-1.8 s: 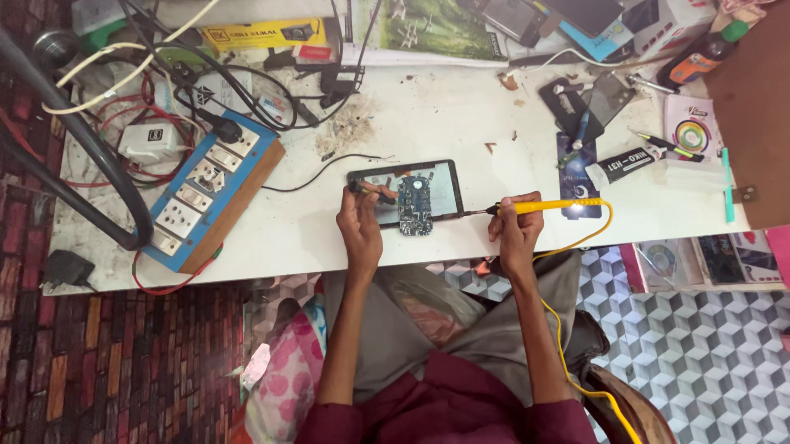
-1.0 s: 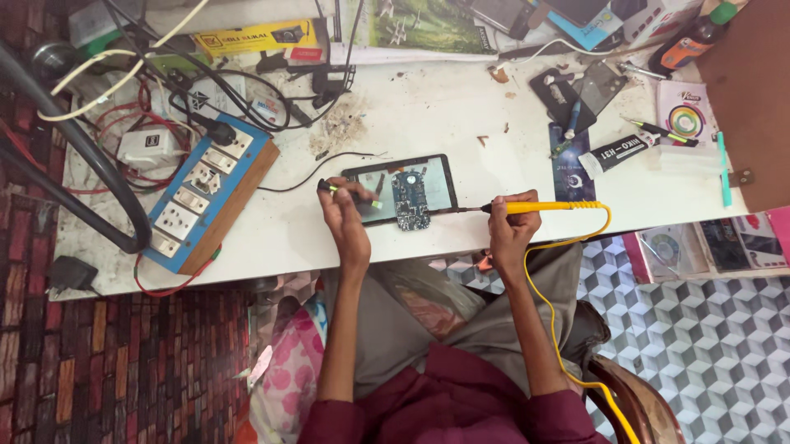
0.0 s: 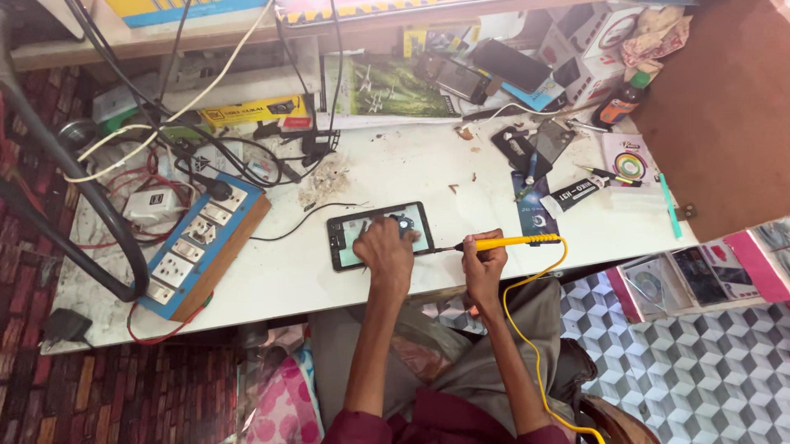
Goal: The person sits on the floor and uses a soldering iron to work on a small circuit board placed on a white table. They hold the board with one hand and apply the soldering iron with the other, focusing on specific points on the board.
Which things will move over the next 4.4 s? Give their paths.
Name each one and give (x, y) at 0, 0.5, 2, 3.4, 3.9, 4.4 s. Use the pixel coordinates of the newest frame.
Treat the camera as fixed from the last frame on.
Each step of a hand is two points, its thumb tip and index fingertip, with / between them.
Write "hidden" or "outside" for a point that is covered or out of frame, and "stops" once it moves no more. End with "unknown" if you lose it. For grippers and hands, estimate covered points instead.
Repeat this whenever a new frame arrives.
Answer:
yellow soldering iron: (486, 244) (505, 238) (482, 245) (482, 236) stops
small blue circuit board: (401, 228) (396, 233) (385, 232) stops
small green and black screwdriver: (367, 227) (371, 212) (350, 228) stops
left hand: (415, 234)/(395, 240) (383, 204)/(368, 203) (349, 224)/(357, 224) (357, 233)/(364, 230) stops
right hand: (466, 231)/(473, 237) (504, 221)/(499, 228) (463, 237)/(469, 239) (469, 227)/(473, 234) stops

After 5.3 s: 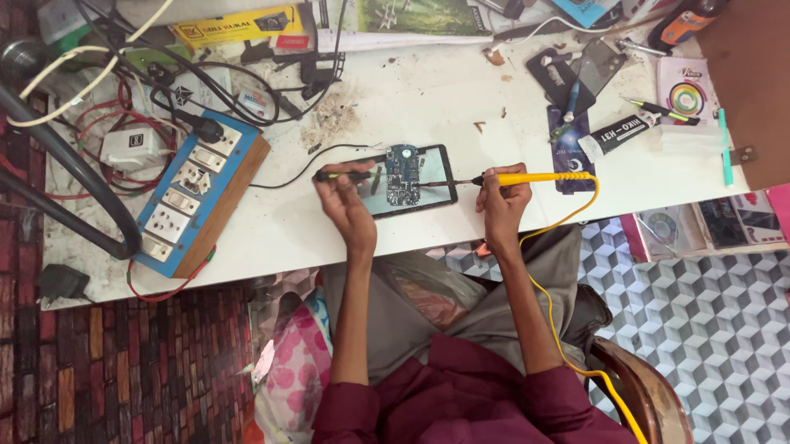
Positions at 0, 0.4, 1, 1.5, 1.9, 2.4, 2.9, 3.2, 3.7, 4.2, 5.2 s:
small green and black screwdriver: (337, 175) (355, 169) (357, 176) stops
left hand: (341, 175)/(347, 169) (357, 168)/(364, 167) (362, 175)/(367, 173) (361, 173)/(367, 172) (363, 173)/(369, 172) (365, 173)/(370, 171) (363, 178)/(366, 176) stops

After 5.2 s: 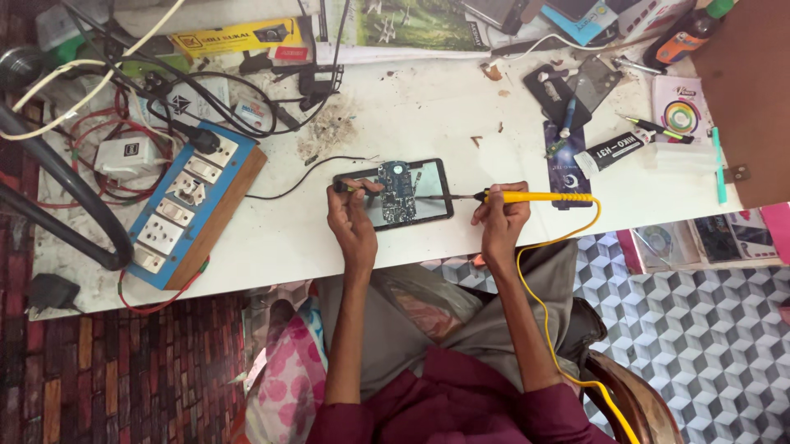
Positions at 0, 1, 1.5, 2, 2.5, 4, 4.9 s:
right hand: (497, 186)/(499, 192) (498, 183)/(497, 191) (495, 181)/(495, 188) (492, 180)/(493, 188) (489, 182)/(493, 189) stops

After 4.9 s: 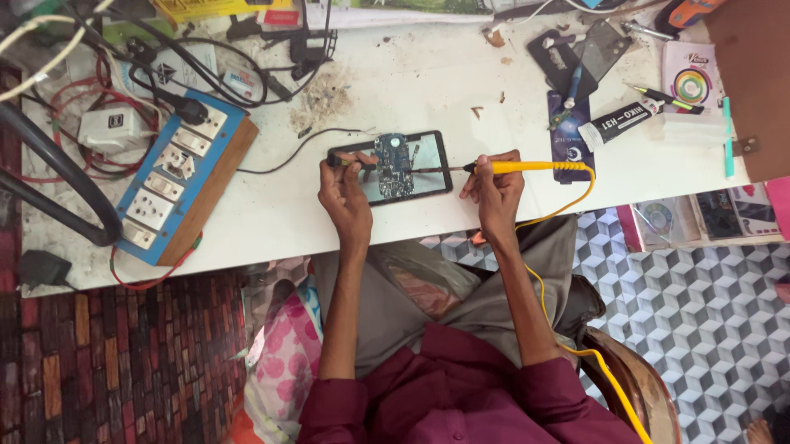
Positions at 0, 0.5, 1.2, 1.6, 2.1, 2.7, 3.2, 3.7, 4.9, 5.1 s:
yellow soldering iron: (499, 166) (493, 172) (514, 174) (499, 180) (499, 182) (495, 185) (477, 156) (470, 137) (501, 172) (501, 173)
small green and black screwdriver: (347, 163) (348, 165) (348, 162) (345, 165) (346, 163) (350, 162) (356, 163) (359, 162) (352, 176) (352, 178)
right hand: (485, 157)/(486, 164) (475, 159)/(480, 171) (505, 160)/(499, 171) (485, 165)/(484, 174) (484, 168)/(485, 175) (476, 172)/(482, 177) (447, 148)/(467, 159) (444, 137)/(455, 140) (494, 151)/(491, 162) (492, 155)/(496, 161)

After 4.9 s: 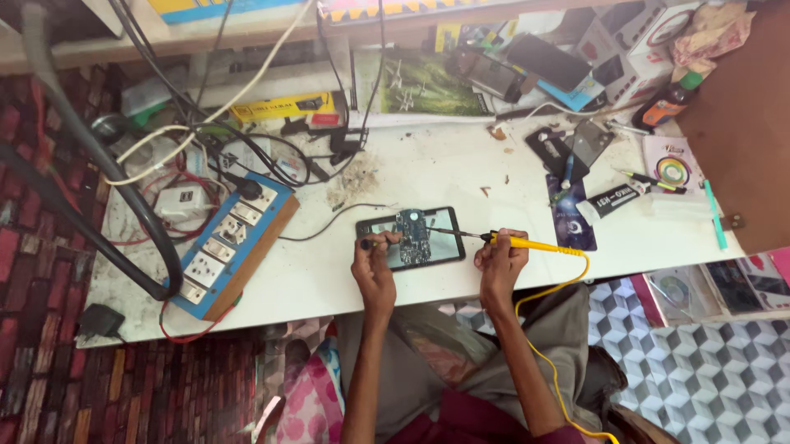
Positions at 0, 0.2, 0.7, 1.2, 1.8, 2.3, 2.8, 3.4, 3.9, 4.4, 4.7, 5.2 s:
yellow soldering iron: (511, 242) (511, 243) (504, 246) (504, 249) (503, 252) (502, 248) (502, 248) (508, 245) (496, 232) stops
left hand: (382, 241)/(388, 239) (382, 244)/(385, 242) (380, 244)/(383, 241) (382, 248)/(385, 245) (376, 247)/(384, 245) (373, 244)/(333, 225) (378, 237)/(351, 212) (380, 240)/(349, 216) (380, 244)/(353, 218) stops
right hand: (504, 223)/(501, 233) (502, 226)/(506, 232) (492, 227)/(497, 236) (494, 235)/(497, 241) (488, 237)/(493, 244) (484, 232)/(492, 239) (486, 233)/(492, 240) (497, 231)/(498, 236) (477, 218)/(480, 221) (483, 212)/(484, 220) stops

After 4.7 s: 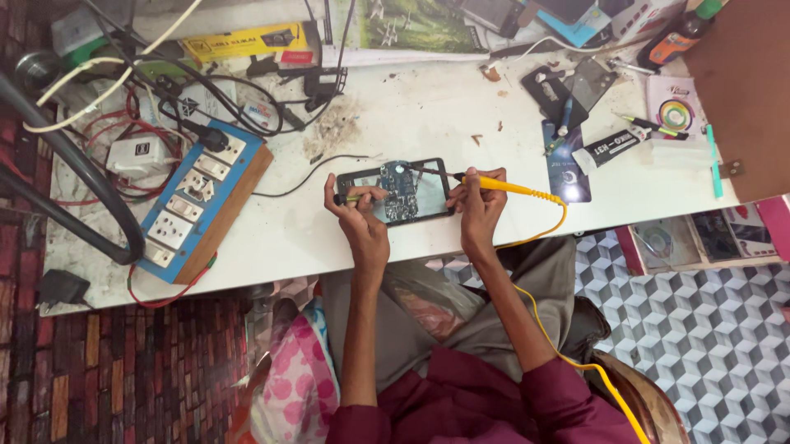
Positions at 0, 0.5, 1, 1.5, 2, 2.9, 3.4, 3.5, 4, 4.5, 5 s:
yellow soldering iron: (486, 183) (488, 183) (499, 211) (494, 211) (493, 208) (494, 207) (504, 197) (503, 198) (496, 203) (491, 204) (489, 210)
small green and black screwdriver: (353, 199) (352, 199) (354, 204) (353, 203) (353, 203) (356, 193) (346, 199) (334, 198) (352, 190) (339, 186) (344, 196)
left hand: (360, 204)/(333, 174) (361, 203)/(336, 177) (362, 208)/(344, 184) (363, 211)/(344, 183) (363, 200)/(350, 189) (363, 191)/(340, 166) (352, 196)/(329, 174) (342, 192)/(317, 177) (357, 190)/(338, 167) (348, 183)/(326, 162) (349, 199)/(332, 171)
right hand: (472, 164)/(474, 175) (475, 167)/(475, 176) (488, 195)/(489, 202) (481, 198)/(484, 206) (479, 197)/(481, 206) (483, 193)/(483, 200) (500, 181)/(492, 188) (496, 182)/(491, 190) (485, 189)/(484, 197) (478, 192)/(480, 199) (471, 196)/(476, 204)

